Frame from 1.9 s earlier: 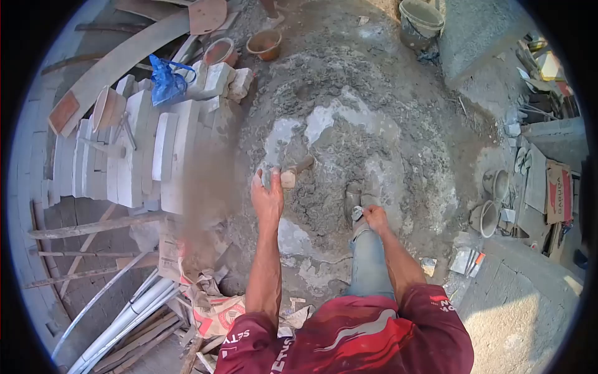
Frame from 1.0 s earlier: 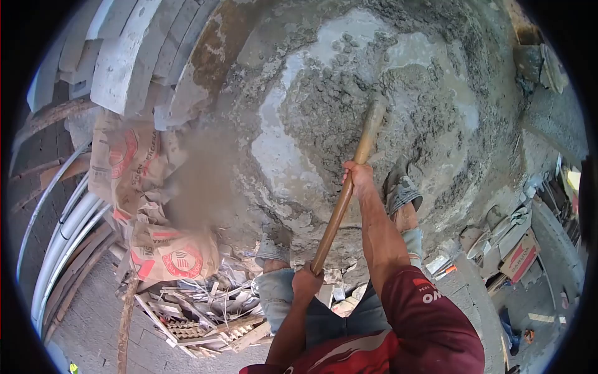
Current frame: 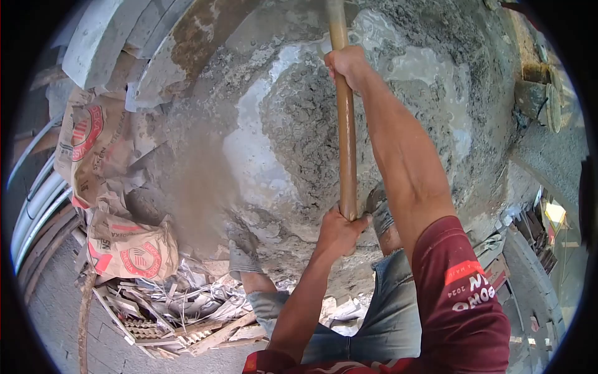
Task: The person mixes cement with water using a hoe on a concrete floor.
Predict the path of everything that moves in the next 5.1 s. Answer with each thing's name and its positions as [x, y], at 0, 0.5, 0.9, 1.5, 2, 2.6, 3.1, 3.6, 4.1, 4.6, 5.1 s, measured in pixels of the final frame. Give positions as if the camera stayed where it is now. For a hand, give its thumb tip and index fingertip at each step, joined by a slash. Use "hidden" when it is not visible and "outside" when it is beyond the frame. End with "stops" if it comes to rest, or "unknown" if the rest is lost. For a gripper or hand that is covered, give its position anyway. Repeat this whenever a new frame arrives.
hoe with wooden handle: [343, 89] [341, 195] [374, 193] [387, 109] [353, 239] [429, 88] [366, 230] [474, 86] [450, 112] [393, 218] [481, 89]
left hand: [364, 218]/[349, 214] [342, 312]/[332, 307] [336, 325]/[325, 317] [370, 238]/[359, 230] [320, 345]/[311, 335] [404, 194]/[395, 185] [319, 332]/[307, 325] [400, 191]/[392, 181] [409, 231]/[402, 221] [323, 336]/[311, 326] [438, 162]/[430, 154]
right hand: [326, 59]/[330, 61] [328, 158]/[330, 160] [348, 197]/[354, 196] [362, 80]/[364, 82] [336, 221]/[340, 222] [406, 56]/[409, 59] [341, 193]/[343, 196] [447, 61]/[449, 66] [413, 86]/[415, 88] [362, 203]/[365, 207] [467, 66]/[469, 69]

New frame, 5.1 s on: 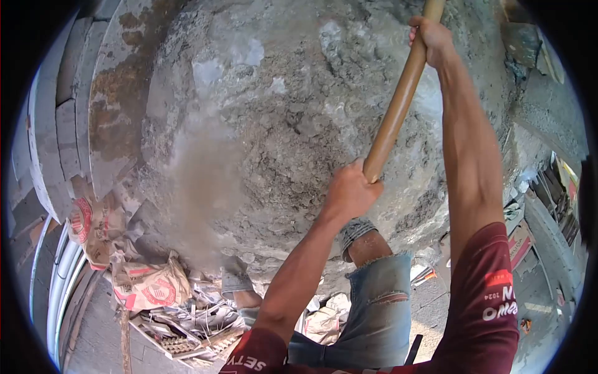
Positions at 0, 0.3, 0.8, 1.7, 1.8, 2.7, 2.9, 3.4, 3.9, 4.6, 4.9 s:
hoe with wooden handle: [413, 65] [398, 97] [312, 196] [413, 105] [413, 116] [455, 130] [445, 125] [343, 229] [380, 153] [321, 217] [314, 272]
left hand: [374, 187]/[365, 174] [380, 232]/[369, 219] [306, 323]/[300, 314] [368, 221]/[358, 211] [364, 246]/[352, 234] [355, 237]/[348, 228] [378, 216]/[369, 207] [283, 333]/[268, 321] [306, 287]/[295, 281] [294, 319]/[284, 308] [279, 365]/[270, 359]
right hand: [408, 24]/[412, 28] [385, 50]/[391, 55] [302, 163]/[307, 164] [411, 69]/[412, 72] [404, 84]/[406, 87] [457, 116]/[455, 122] [446, 91]/[447, 94] [345, 191]/[347, 193] [380, 147]/[383, 148] [324, 179]/[330, 179] [308, 268]/[316, 260]

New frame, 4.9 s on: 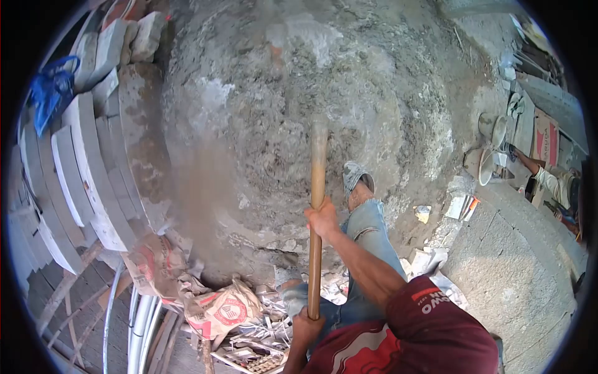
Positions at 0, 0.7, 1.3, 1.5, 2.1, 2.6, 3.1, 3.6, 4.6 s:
hoe with wooden handle: [317, 210] [374, 59] [274, 129] [265, 114] [247, 90] [338, 93] [283, 47] [355, 131] [308, 146]
left hand: [323, 314]/[314, 311] [357, 127]/[349, 126] [261, 248]/[253, 240] [262, 250]/[254, 248] [280, 189]/[275, 192] [329, 241]/[319, 235] [288, 125]/[284, 126] [377, 268]/[363, 263] [288, 283]/[277, 275]
right hand: [308, 207]/[315, 201] [369, 41]/[372, 47] [272, 114]/[279, 116] [247, 105]/[258, 104] [242, 86]/[252, 83] [320, 83]/[329, 83] [278, 32]/[285, 36] [344, 122]/[348, 123] [299, 134]/[306, 137]

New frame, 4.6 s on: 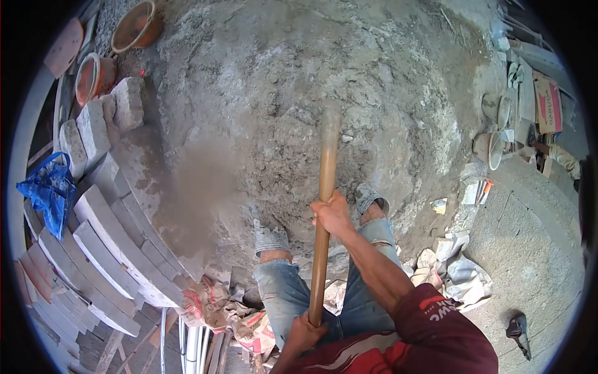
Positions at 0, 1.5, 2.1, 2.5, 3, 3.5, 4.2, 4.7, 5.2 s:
hoe with wooden handle: [325, 206] [394, 106] [284, 198] [415, 161] [290, 184] [367, 184] [279, 170] [389, 140] [308, 179]
left hand: [328, 322]/[318, 315] [341, 179]/[335, 172] [242, 314]/[232, 307] [339, 214]/[334, 202] [227, 266]/[217, 255] [283, 279]/[277, 271] [199, 252]/[189, 240] [312, 229]/[307, 222] [262, 269]/[249, 260]
right hand: [315, 198]/[321, 196] [399, 83]/[399, 87] [276, 191]/[282, 192] [420, 145]/[420, 148] [298, 162]/[300, 164] [360, 177]/[365, 177] [287, 151]/[288, 155] [383, 125]/[387, 128] [315, 155]/[318, 156]

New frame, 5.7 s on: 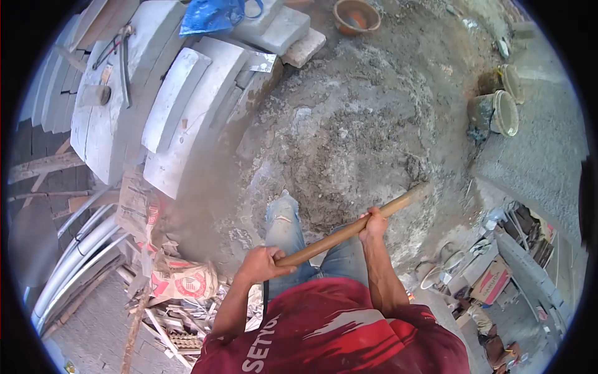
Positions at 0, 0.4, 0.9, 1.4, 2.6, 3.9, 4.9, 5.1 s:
hoe with wooden handle: [364, 223] [444, 206] [416, 259] [399, 288] [391, 291] [391, 254] [456, 220] [456, 220]
left hand: [286, 266]/[277, 256] [175, 203]/[170, 204] [237, 204]/[232, 208] [314, 90]/[301, 92] [351, 116]/[339, 115] [451, 102]/[441, 90] [324, 47]/[315, 49] outside
right hand: [371, 206]/[373, 208] [458, 199]/[457, 204] [427, 255]/[426, 257] [406, 283]/[406, 285] [412, 286]/[409, 289] [416, 250]/[412, 250] [480, 212]/[474, 216] [476, 192]/[471, 195]

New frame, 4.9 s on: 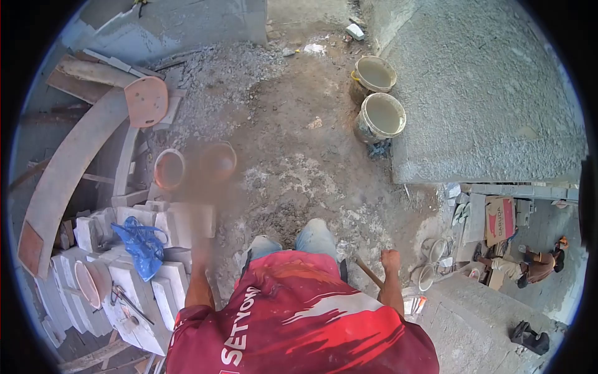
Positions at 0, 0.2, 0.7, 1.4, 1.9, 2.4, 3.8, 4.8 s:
orange bucket with white rim: [170, 169] [170, 169] [170, 169] [170, 169] [170, 169] [170, 169] [235, 233] [228, 246]
left hand: [207, 242]/[205, 243] [194, 200]/[193, 202] [245, 214]/[243, 216] [272, 178]/[281, 181] [284, 148]/[290, 148] [273, 106]/[285, 104] [269, 246]/[264, 243] [254, 237]/[250, 236]
right hand: [384, 253]/[383, 257] [371, 242]/[369, 246] [368, 143]/[370, 148] [278, 60]/[281, 61] [207, 65]/[214, 65] [181, 152]/[186, 151] [207, 222]/[207, 224] [207, 246]/[203, 247]

